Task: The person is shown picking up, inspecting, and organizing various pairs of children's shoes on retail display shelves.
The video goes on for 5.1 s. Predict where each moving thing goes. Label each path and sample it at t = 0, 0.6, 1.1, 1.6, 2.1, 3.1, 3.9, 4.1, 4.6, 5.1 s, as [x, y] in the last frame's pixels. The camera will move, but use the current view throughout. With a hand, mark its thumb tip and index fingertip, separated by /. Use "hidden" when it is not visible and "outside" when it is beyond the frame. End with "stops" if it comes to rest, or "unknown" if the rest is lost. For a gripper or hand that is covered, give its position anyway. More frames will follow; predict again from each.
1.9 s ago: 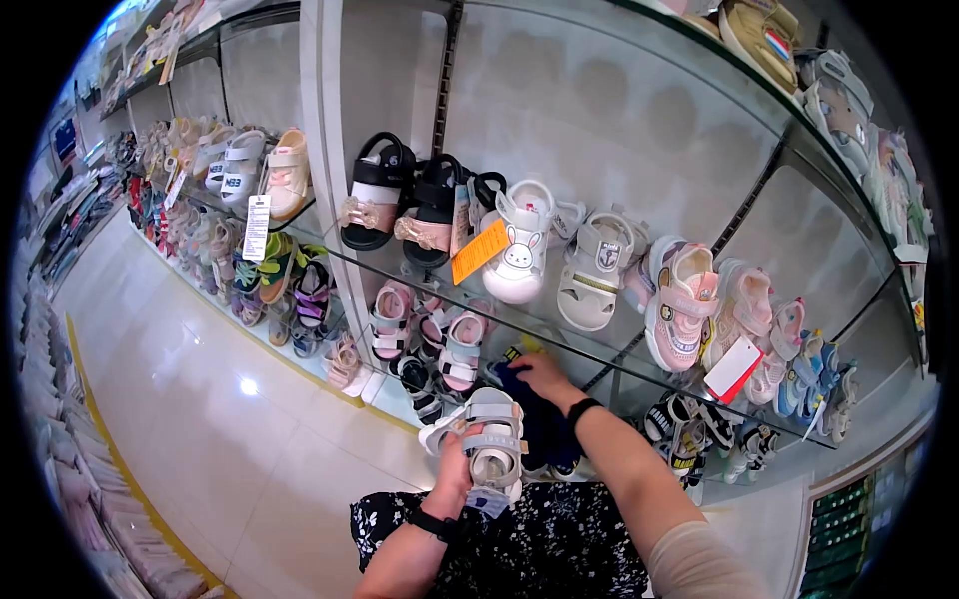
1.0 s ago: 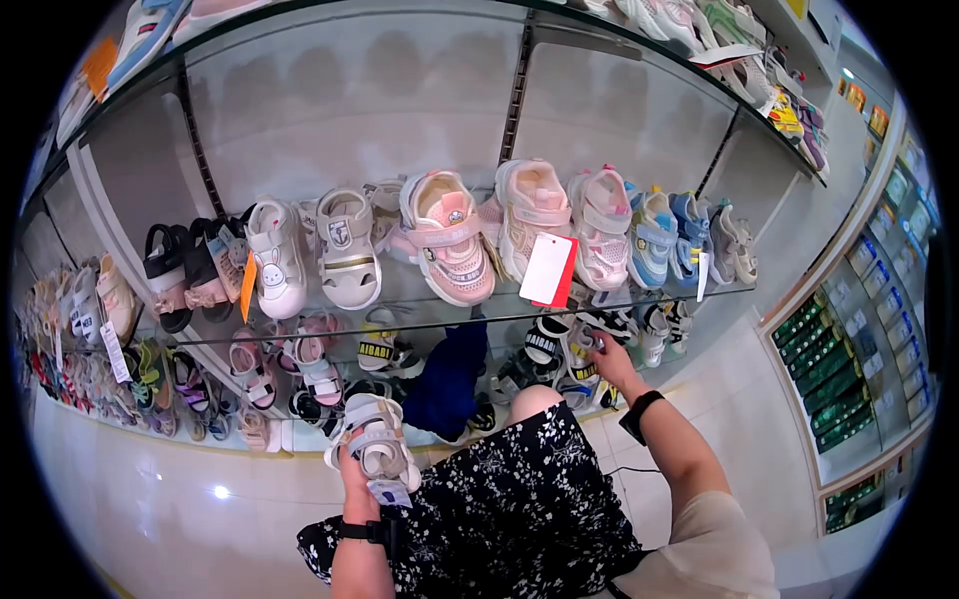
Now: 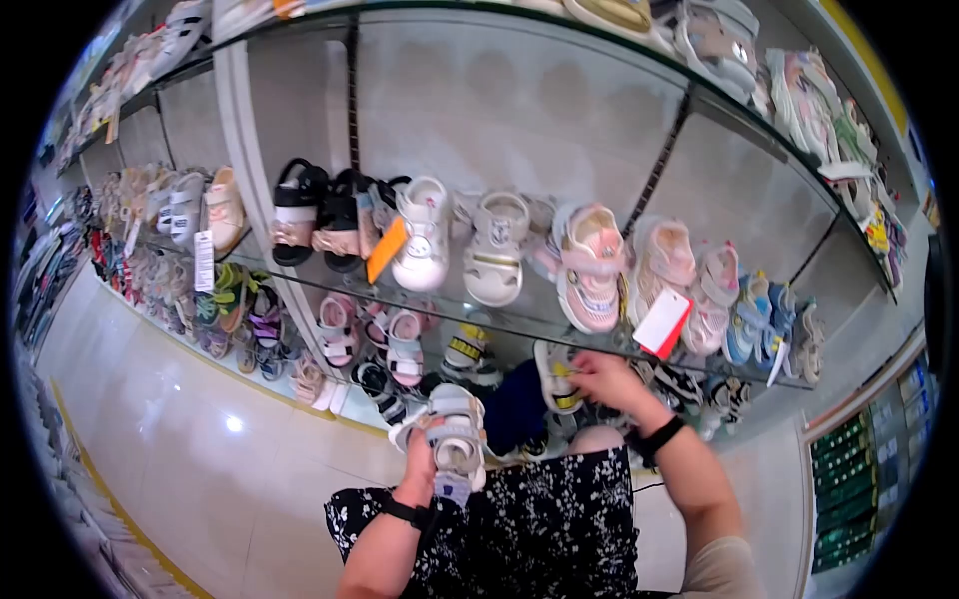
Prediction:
white sandal with grey straps: [457, 439] [455, 432] [455, 430] [458, 431] [459, 429] [461, 429] [459, 428] [460, 428] [437, 423] [401, 412]
white sandal with grey straps: [412, 428] [402, 425] [403, 426] [405, 425] [406, 424] [408, 425] [407, 424] [408, 424] [387, 419] [363, 410]
sandal with yellow lettered strap: [559, 377] [456, 352] [456, 346] [453, 343] [464, 350] [447, 352] [459, 346] [459, 346] [459, 355] [459, 355]
left hand: [440, 417]/[455, 413] [435, 416]/[441, 411] [436, 415]/[441, 409] [438, 414]/[442, 412] [441, 415]/[447, 409] [443, 414]/[448, 411] [442, 413]/[450, 408] [444, 413]/[452, 408] [411, 409]/[419, 402] [375, 397]/[388, 389]
right hand: [571, 380]/[574, 372] [462, 348]/[474, 347] [466, 356]/[478, 351] [456, 354]/[466, 341] [488, 337]/[484, 331] [455, 359]/[450, 345] [463, 365]/[469, 354] [464, 364]/[469, 353] [486, 363]/[488, 351] [512, 420]/[524, 379]

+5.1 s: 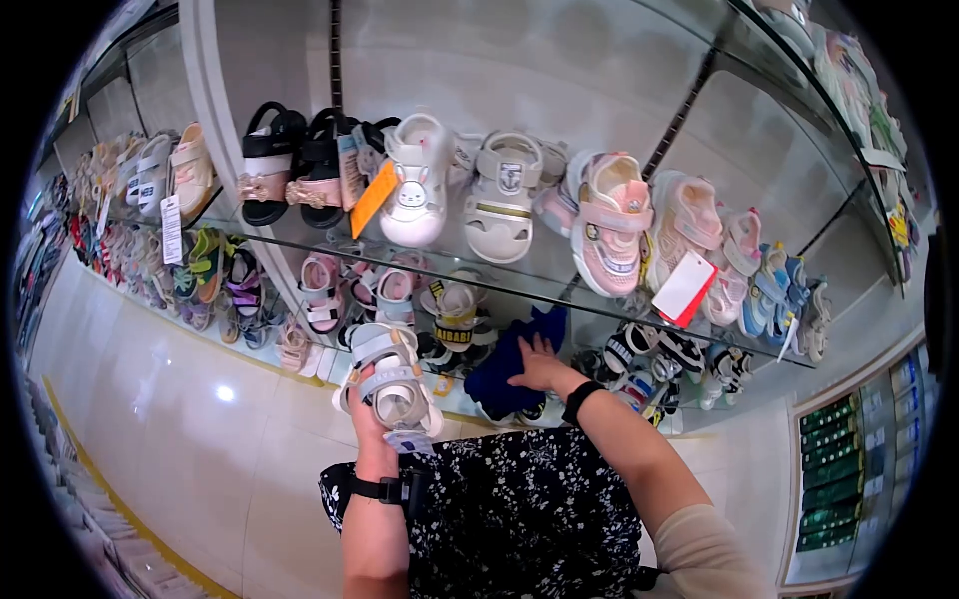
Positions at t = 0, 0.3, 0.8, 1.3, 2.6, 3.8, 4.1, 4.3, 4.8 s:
white sandal with grey straps: [393, 382] [376, 384] [359, 404] [379, 391] [347, 386] [364, 383] [381, 382] [371, 385] [371, 386]
white sandal with grey straps: [351, 382] [336, 386] [319, 410] [343, 396] [309, 409] [314, 408] [312, 392] [311, 401] [314, 400]
dark blue cloth: [511, 367] [517, 384] [554, 307] [545, 344] hidden [574, 338] stops
left hand: [364, 366]/[378, 357] [347, 368]/[360, 356] [328, 390]/[340, 379] [356, 380]/[369, 369] [318, 383]/[330, 370] [340, 375]/[347, 365] [358, 378]/[353, 370] [349, 378]/[348, 368] [346, 375]/[348, 378]
right hand: [510, 385]/[523, 340] [527, 400]/[510, 386] [564, 315]/[573, 288] [547, 370]/[557, 343] [487, 294]/[482, 284] [496, 310]/[495, 293] [482, 336]/[486, 314] [472, 345]/[476, 320] [478, 342]/[484, 324]

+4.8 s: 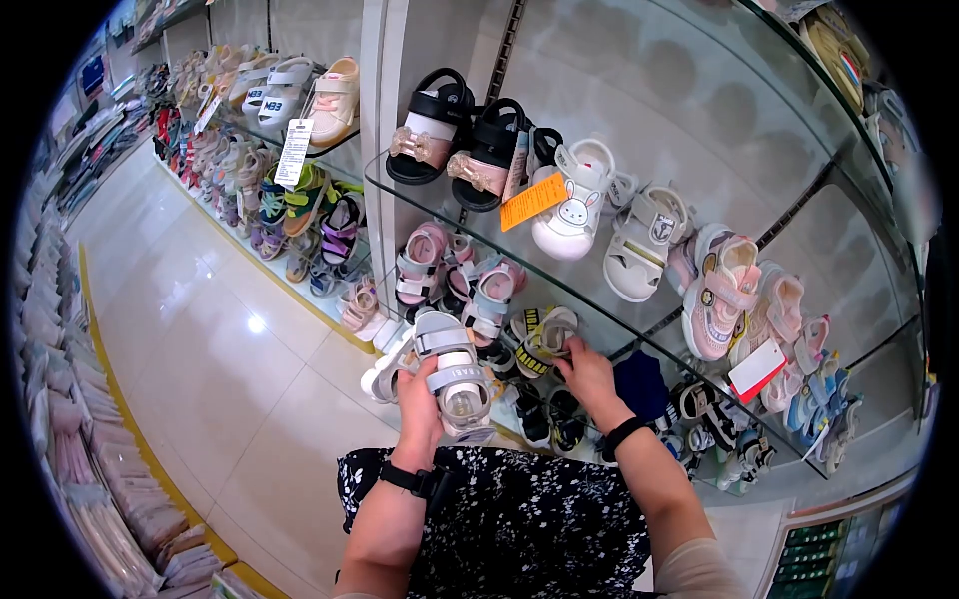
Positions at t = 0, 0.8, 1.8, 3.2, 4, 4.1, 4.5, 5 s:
white sandal with grey straps: [453, 373] [459, 374] [475, 382] [527, 462] [491, 383] [493, 382] [490, 385] [481, 384]
white sandal with grey straps: [390, 368] [394, 367] [445, 364] [536, 398] [574, 366] [576, 370] [576, 372] [544, 331]
left hand: [433, 355]/[430, 358] [440, 358]/[437, 352] [462, 365]/[458, 358] [536, 439]/[537, 414] [480, 369]/[478, 350] [480, 369]/[479, 350] [476, 371]/[475, 352] [466, 372]/[466, 353]
right hand: [558, 363]/[569, 348] [557, 358]/[565, 343] [579, 332]/[582, 324] [543, 408]/[531, 406] [581, 369]/[577, 368] [585, 372]/[586, 366] [589, 365]/[593, 354] [562, 323]/[570, 321]

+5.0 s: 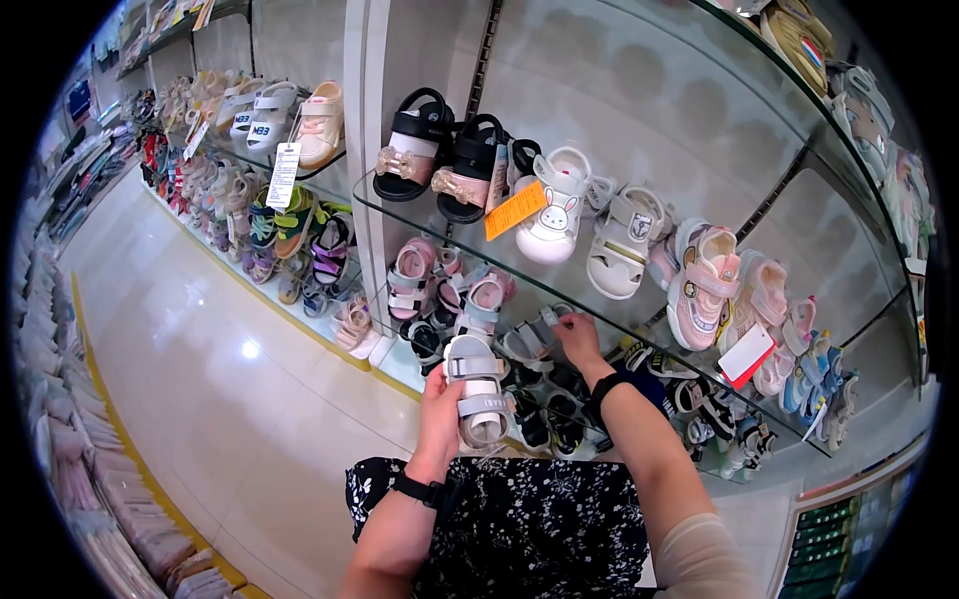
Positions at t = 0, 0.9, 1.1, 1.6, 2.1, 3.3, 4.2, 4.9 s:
white sandal with grey straps: [477, 391] [501, 391] [520, 411] [540, 390] [546, 346] [538, 348] stops
left hand: [462, 380]/[460, 362] [491, 382]/[489, 366] [514, 398]/[516, 382] [525, 395]/[522, 367] [512, 382]/[514, 374] [464, 366]/[465, 362] [468, 366]/[470, 360] [472, 368]/[472, 362]
right hand: [552, 327]/[561, 325] [531, 410]/[523, 378] [542, 423]/[530, 390] [561, 414]/[564, 402] [540, 385]/[547, 376] [549, 357]/[553, 339] [543, 361]/[550, 342] [479, 348]/[484, 336]

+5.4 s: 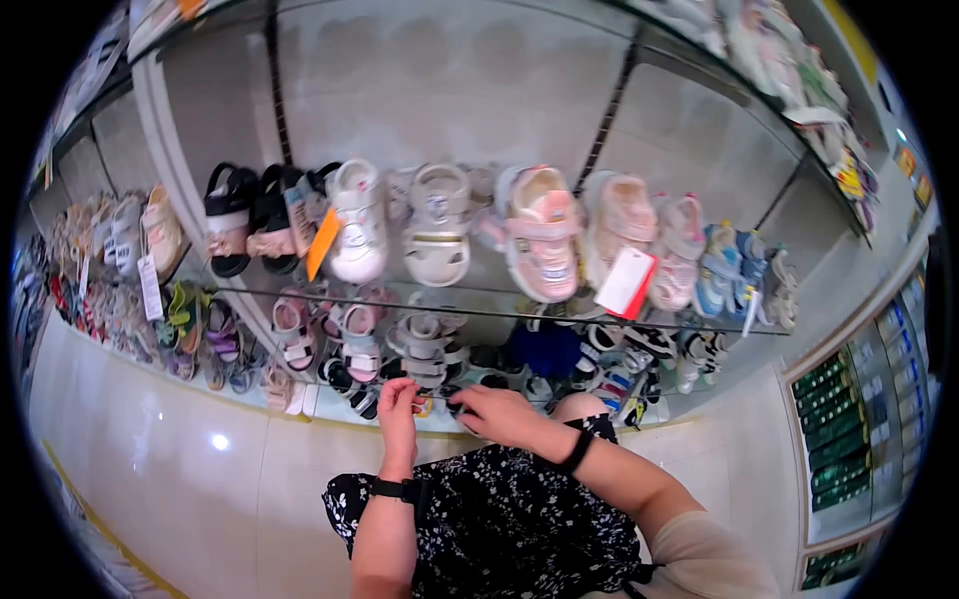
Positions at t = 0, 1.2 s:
left hand: [410, 388]/[411, 383] [542, 433]/[543, 429]
right hand: [464, 419]/[459, 400] [556, 377]/[548, 369]

